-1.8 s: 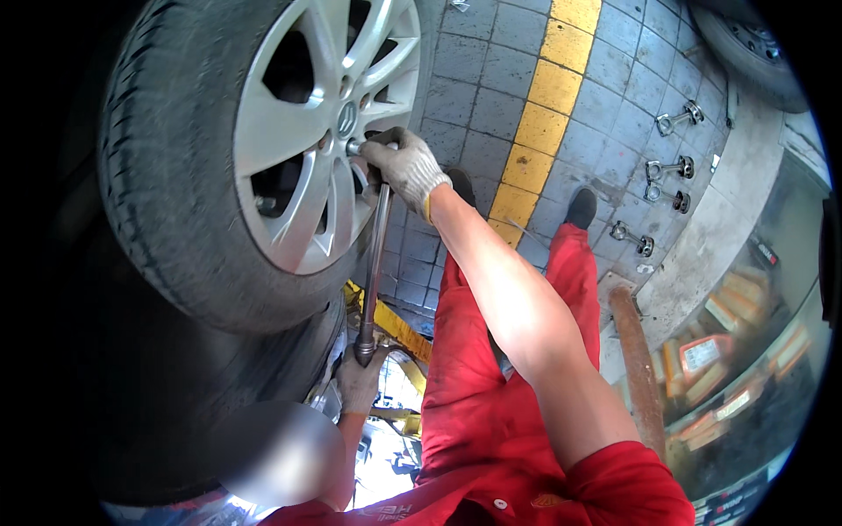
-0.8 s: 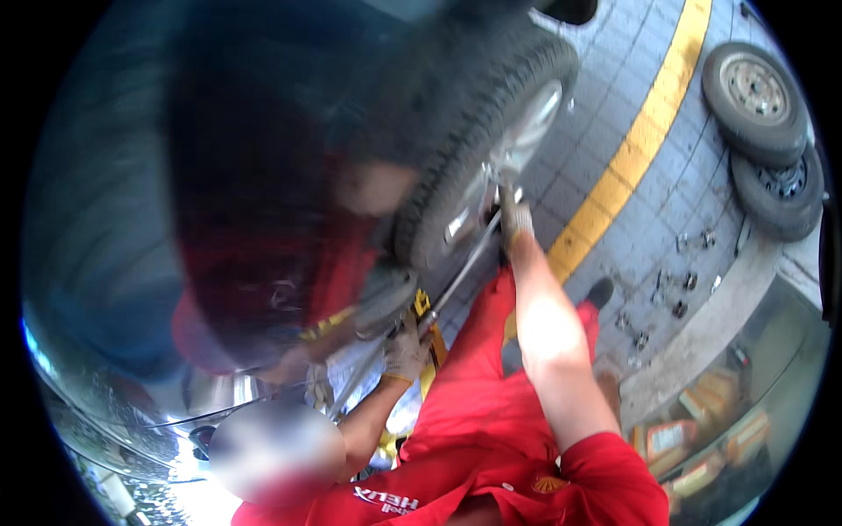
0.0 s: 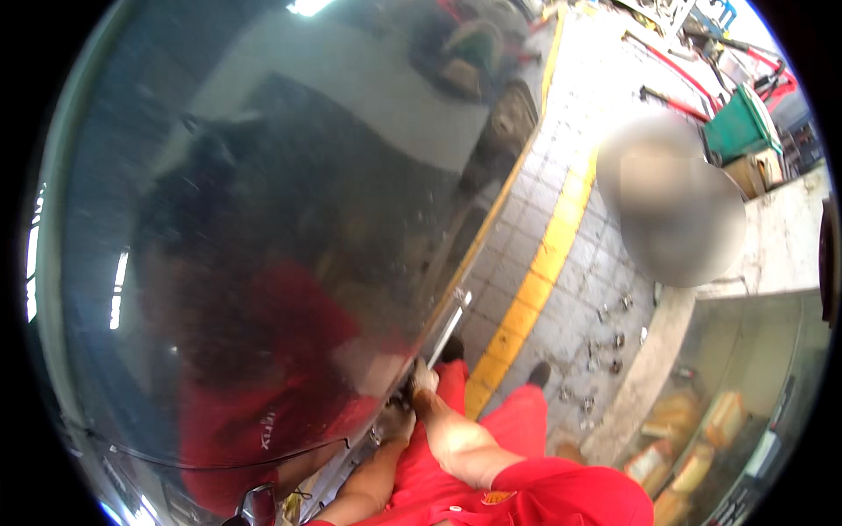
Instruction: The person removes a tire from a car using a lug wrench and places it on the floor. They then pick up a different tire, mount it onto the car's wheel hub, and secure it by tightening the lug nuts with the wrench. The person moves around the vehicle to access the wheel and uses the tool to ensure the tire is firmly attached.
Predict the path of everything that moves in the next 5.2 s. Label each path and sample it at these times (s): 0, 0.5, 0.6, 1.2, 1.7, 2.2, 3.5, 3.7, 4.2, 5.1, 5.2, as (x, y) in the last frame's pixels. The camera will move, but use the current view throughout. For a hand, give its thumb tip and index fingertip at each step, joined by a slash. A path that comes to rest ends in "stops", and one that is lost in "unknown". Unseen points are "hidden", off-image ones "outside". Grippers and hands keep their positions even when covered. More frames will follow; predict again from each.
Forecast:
long chrome wrench handle: (438, 347) (433, 344) (437, 343) (442, 343) (455, 324) (444, 354) hidden hidden (446, 332) (446, 342) (443, 343)
chrome deep socket: (455, 293) (446, 287) (446, 289) (436, 281) (445, 253) (452, 260) hidden hidden hidden (443, 273) (441, 273)
left hand: (405, 404)/(398, 405) (404, 402)/(394, 403) (404, 403)/(394, 405) (411, 386)/(401, 388) (456, 321)/(449, 321) (429, 351)/(422, 352) (473, 269)/(467, 260) (479, 271)/(472, 261) (475, 279)/(462, 273) (449, 322)/(445, 321) (443, 331)/(436, 335)
right hand: (416, 363)/(411, 368) (414, 357)/(406, 367) (412, 358)/(408, 366) (448, 277)/(445, 282) (448, 279)/(452, 270) (451, 267)/(452, 261) (449, 260)/(458, 240) (461, 256)/(469, 238) (477, 248)/(477, 243) (454, 265)/(443, 276) (451, 270)/(446, 272)

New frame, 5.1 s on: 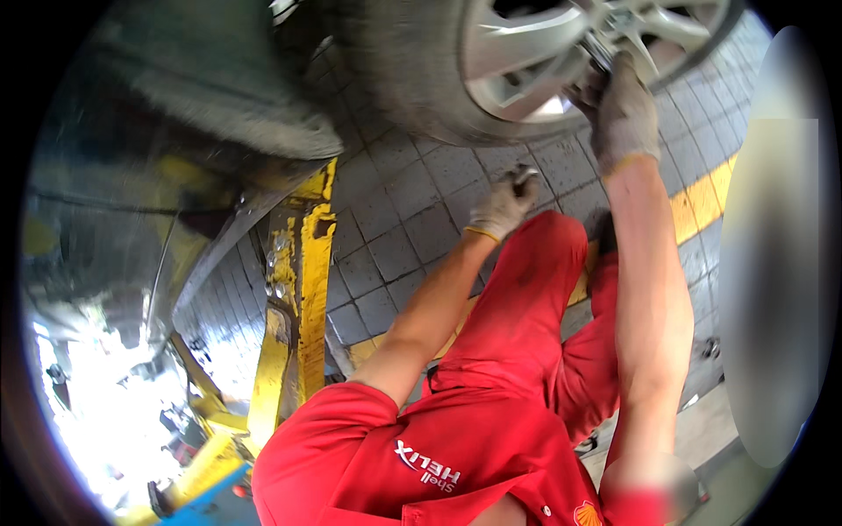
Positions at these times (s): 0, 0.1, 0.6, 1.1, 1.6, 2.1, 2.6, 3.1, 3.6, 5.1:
long chrome wrench handle: (524, 179) (505, 194) (476, 247) (475, 258) (448, 285) stops
chrome deep socket: (597, 54) (594, 49) (599, 50) (597, 51) (595, 51) (593, 52) (588, 50) (604, 60) (593, 55) (613, 67)
left hand: (533, 181)/(524, 182) (510, 195)/(493, 200) (482, 249)/(467, 248) (479, 256)/(463, 255) (474, 244)/(462, 239) (466, 242)/(453, 242) (463, 238)/(457, 237) (468, 242)/(460, 244) (465, 245)/(457, 245) (609, 99)/(580, 42)
right hand: (626, 50)/(592, 63) (619, 47)/(600, 62) (608, 63)/(614, 49) (610, 56)/(596, 79) (611, 45)/(588, 65) (610, 50)/(573, 59) (595, 55)/(583, 64) (600, 62)/(612, 53) (597, 64)/(605, 52) (631, 63)/(596, 67)

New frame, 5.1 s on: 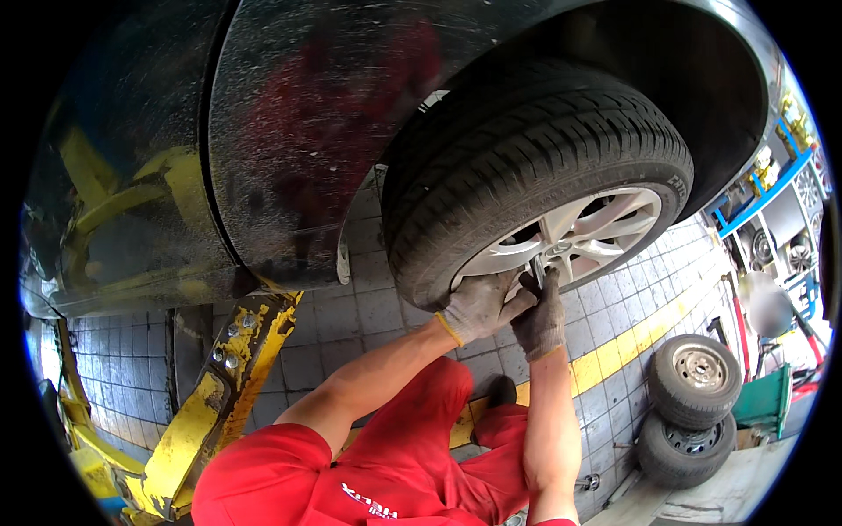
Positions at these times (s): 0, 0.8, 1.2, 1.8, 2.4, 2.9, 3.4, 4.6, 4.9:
left hand: (531, 299)/(526, 256) (527, 302)/(526, 268) (527, 299)/(522, 269) (518, 288)/(512, 268) (518, 284)/(516, 270) (521, 286)/(515, 272) (530, 289)/(527, 274) (517, 295)/(518, 284) (508, 296)/(508, 279)
right hand: (553, 270)/(526, 268) (528, 280)/(538, 259) (527, 276)/(539, 262) (524, 276)/(538, 259) (539, 271)/(527, 272) (541, 274)/(525, 272) (543, 279)/(551, 264) (536, 283)/(543, 260) (543, 273)/(531, 273)

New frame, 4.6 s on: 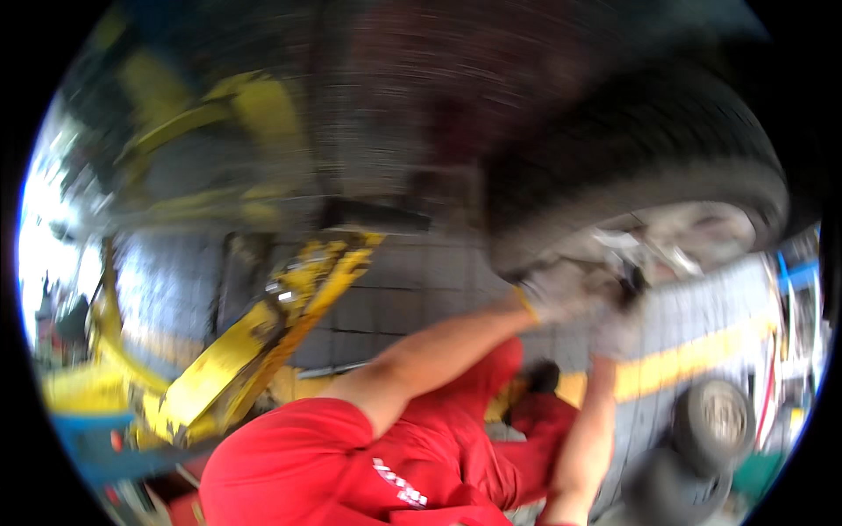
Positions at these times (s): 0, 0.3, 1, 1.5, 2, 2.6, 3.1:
chrome deep socket: (623, 267) (622, 267) (617, 261) (621, 256) (618, 266) (640, 285) (635, 270)
left hand: (604, 290)/(605, 278) (596, 289)/(598, 271) (608, 251)/(629, 267) (607, 241)/(626, 257) (606, 240)/(625, 255) (615, 266)/(623, 275) (462, 309)/(458, 315)
right hand: (621, 282)/(633, 261) (629, 274)/(617, 270) (612, 279)/(617, 268) (610, 275)/(628, 259) (617, 276)/(617, 273) (651, 297)/(635, 288) (648, 274)/(631, 278)

